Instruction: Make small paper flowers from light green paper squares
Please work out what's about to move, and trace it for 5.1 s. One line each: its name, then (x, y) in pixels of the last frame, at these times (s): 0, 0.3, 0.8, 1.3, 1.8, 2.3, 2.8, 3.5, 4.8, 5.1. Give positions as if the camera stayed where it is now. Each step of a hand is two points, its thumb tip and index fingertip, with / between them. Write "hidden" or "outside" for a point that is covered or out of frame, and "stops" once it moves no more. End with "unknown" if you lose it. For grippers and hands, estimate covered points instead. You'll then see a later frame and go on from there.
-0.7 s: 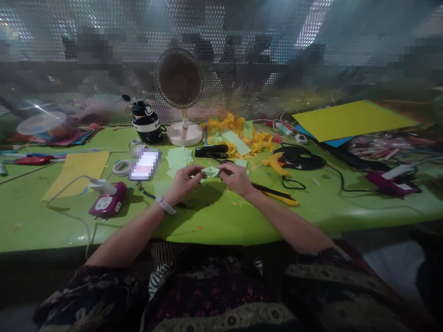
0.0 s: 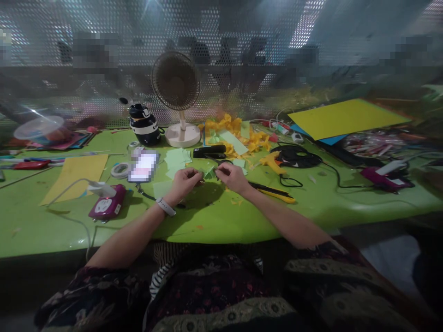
small folded light green paper piece: (209, 172) (209, 172) (234, 152) (242, 120) hidden hidden hidden hidden hidden hidden
light green paper strip: hidden hidden hidden hidden hidden hidden hidden (177, 154) (207, 173) (207, 173)
left hand: (206, 174)/(201, 180) (206, 174)/(201, 180) (206, 172)/(203, 178) (209, 175)/(206, 181) (210, 177)/(207, 182) (213, 181)/(212, 187) (215, 187)/(214, 192) (216, 187)/(216, 193) (205, 167)/(210, 171) (213, 178)/(214, 177)
right hand: (215, 171)/(217, 176) (214, 172)/(217, 177) (226, 158)/(228, 162) (241, 129)/(244, 128) (235, 156)/(234, 154) (197, 164)/(193, 161) (177, 163)/(174, 153) (173, 147)/(176, 151) (214, 172)/(217, 178) (213, 173)/(218, 179)

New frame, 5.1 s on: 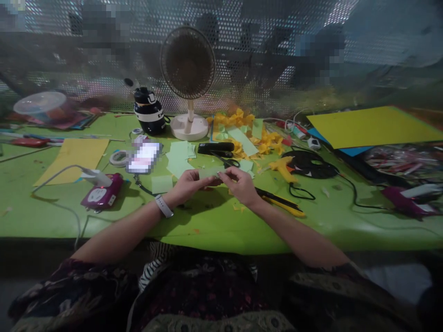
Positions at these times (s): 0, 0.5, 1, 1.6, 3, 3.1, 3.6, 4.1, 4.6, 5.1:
left hand: (217, 179)/(217, 178) (216, 178)/(216, 180) (216, 177)/(217, 179) (216, 179)/(216, 180) (216, 176)/(212, 179) (215, 176)/(211, 179) (212, 180)/(205, 181) (201, 156)/(196, 164) (211, 176)/(202, 179) (214, 182)/(209, 183)
right hand: (217, 174)/(221, 180) (217, 175)/(222, 181) (217, 174)/(223, 177) (214, 177)/(225, 181) (212, 181)/(218, 180) (212, 180)/(219, 182) (210, 185)/(218, 186) (212, 179)/(217, 183) (220, 184)/(213, 168) (215, 180)/(215, 180)

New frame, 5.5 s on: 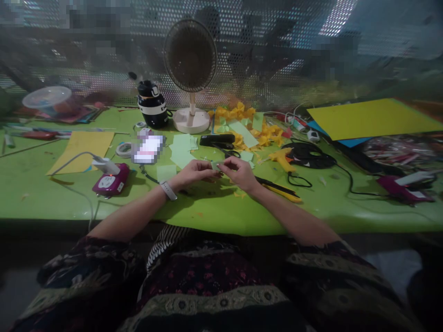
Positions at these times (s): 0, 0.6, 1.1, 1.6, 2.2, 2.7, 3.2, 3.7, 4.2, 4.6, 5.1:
light green paper strip: (216, 167) (216, 167) (219, 168) (217, 172) (214, 169) (218, 165) (210, 158) (210, 157) (209, 154) stops
black-handled scissors: (230, 153) (230, 153) (230, 153) (230, 153) (230, 153) (230, 153) (230, 153) (228, 153) (232, 150) (227, 163) (225, 167)
left hand: (219, 173)/(218, 174) (219, 172)/(217, 177) (220, 173)/(216, 179) (221, 180)/(214, 181) (219, 178)/(212, 179) (220, 165)/(211, 172) (214, 156)/(206, 162) (214, 159)/(206, 160) (212, 158)/(203, 159) stops
right hand: (216, 167)/(221, 169) (216, 168)/(221, 169) (218, 165)/(224, 164) (214, 168)/(222, 172) (215, 168)/(225, 177) (214, 169)/(223, 174) (229, 157)/(232, 158) (233, 162)/(236, 158) (236, 160)/(239, 156) (220, 170)/(229, 170) (217, 177)/(226, 174)

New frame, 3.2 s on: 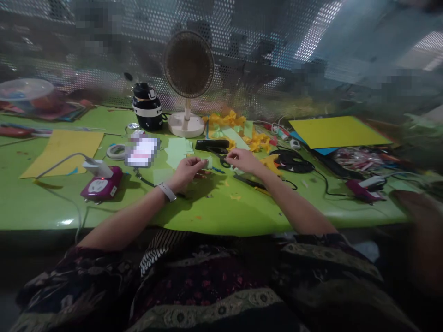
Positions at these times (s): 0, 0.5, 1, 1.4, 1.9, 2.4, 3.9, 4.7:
black-handled scissors: (223, 160) (223, 157) (227, 155) (224, 167) (223, 171) stops
right hand: (224, 161)/(227, 163) (226, 166)/(229, 162) (231, 165)/(233, 161) (218, 174)/(224, 173) (216, 180)/(223, 178) stops

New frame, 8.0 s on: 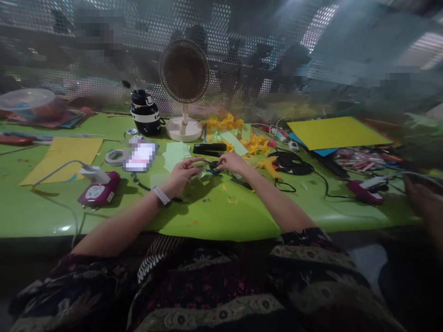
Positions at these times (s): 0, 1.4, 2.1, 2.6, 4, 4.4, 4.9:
light green paper strip: (200, 167) (211, 182) (207, 185) (207, 185) (207, 185) hidden hidden
light green paper square: hidden (236, 168) (236, 168) (236, 168) (228, 163) (214, 177) (211, 178)
left hand: (203, 169)/(202, 160) (209, 181)/(205, 179) (203, 173)/(199, 177) (206, 176)/(204, 178) (212, 167)/(212, 176) (213, 175)/(215, 173) (215, 183)/(218, 170)
right hand: (217, 169)/(219, 167) (243, 171)/(239, 165) (242, 168)/(240, 168) (244, 165)/(241, 167) (230, 166)/(226, 169) (215, 179)/(215, 182) (214, 178)/(218, 179)

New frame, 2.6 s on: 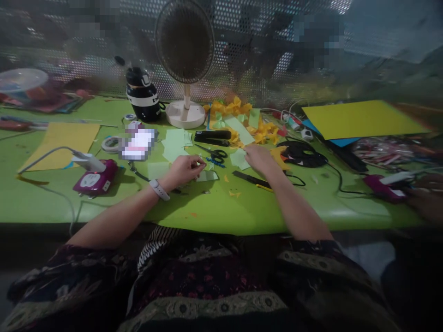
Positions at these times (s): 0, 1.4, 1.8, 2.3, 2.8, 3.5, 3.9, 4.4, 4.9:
light green paper square: (240, 158) (231, 152) (214, 167) (211, 169) (211, 169) (216, 168) (214, 170) stops
left hand: (206, 166)/(204, 168) (212, 156)/(212, 166) (214, 165)/(216, 163) (215, 174)/(219, 160) (216, 174)/(219, 162) (214, 174)/(218, 157) (216, 177)/(220, 162) (215, 176)/(217, 162) (213, 174)/(214, 156)
right hand: (249, 155)/(245, 157) (233, 156)/(228, 159) (215, 170)/(215, 173) (215, 169)/(219, 170) (215, 170)/(219, 170) (219, 160)/(225, 164) (215, 164)/(223, 170) (214, 164)/(223, 171) (212, 169)/(220, 177)

